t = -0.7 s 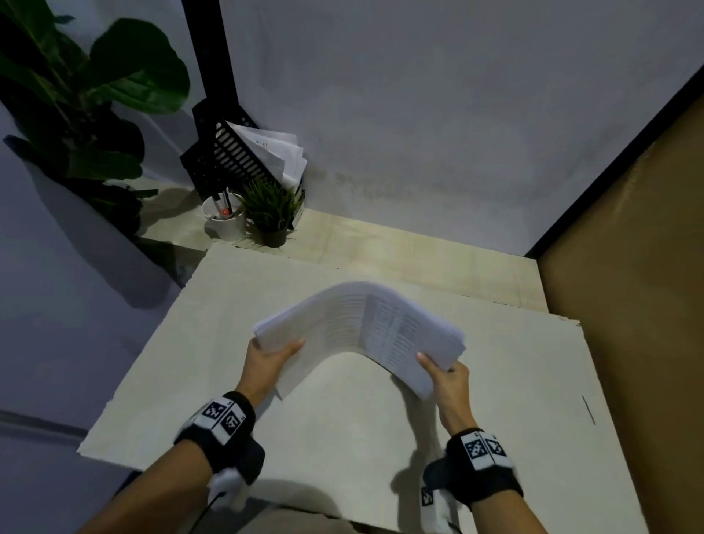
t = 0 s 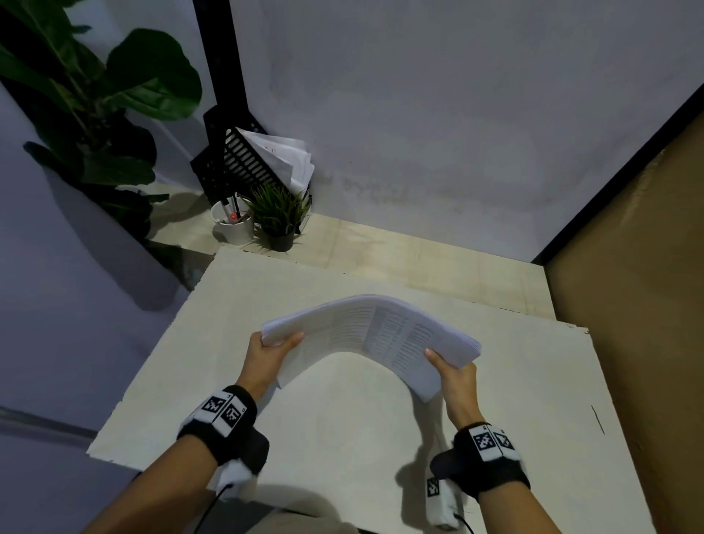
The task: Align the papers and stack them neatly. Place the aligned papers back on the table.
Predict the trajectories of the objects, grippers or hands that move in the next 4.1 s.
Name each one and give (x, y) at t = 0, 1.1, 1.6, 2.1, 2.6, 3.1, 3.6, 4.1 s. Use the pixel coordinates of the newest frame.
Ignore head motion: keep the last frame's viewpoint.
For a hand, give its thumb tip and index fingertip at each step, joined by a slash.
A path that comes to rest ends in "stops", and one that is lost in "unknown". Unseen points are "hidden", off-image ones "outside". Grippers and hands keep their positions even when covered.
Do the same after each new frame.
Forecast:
stack of printed white papers: (368, 329) (361, 320) (361, 321) (370, 310) (370, 310) (374, 305) (450, 347) (509, 390)
left hand: (304, 334)/(297, 322) (340, 283)/(336, 261) (328, 282)/(315, 277) (340, 292)/(337, 293) (333, 322)/(327, 314) (335, 327)/(333, 325) (420, 345)/(412, 319) (475, 377)/(461, 362)
right hand: (425, 350)/(435, 340) (414, 273)/(422, 274) (426, 294)/(422, 288) (426, 304)/(426, 301) (412, 340)/(409, 337) (409, 354)/(409, 350) (496, 382)/(492, 383) (562, 424)/(555, 423)

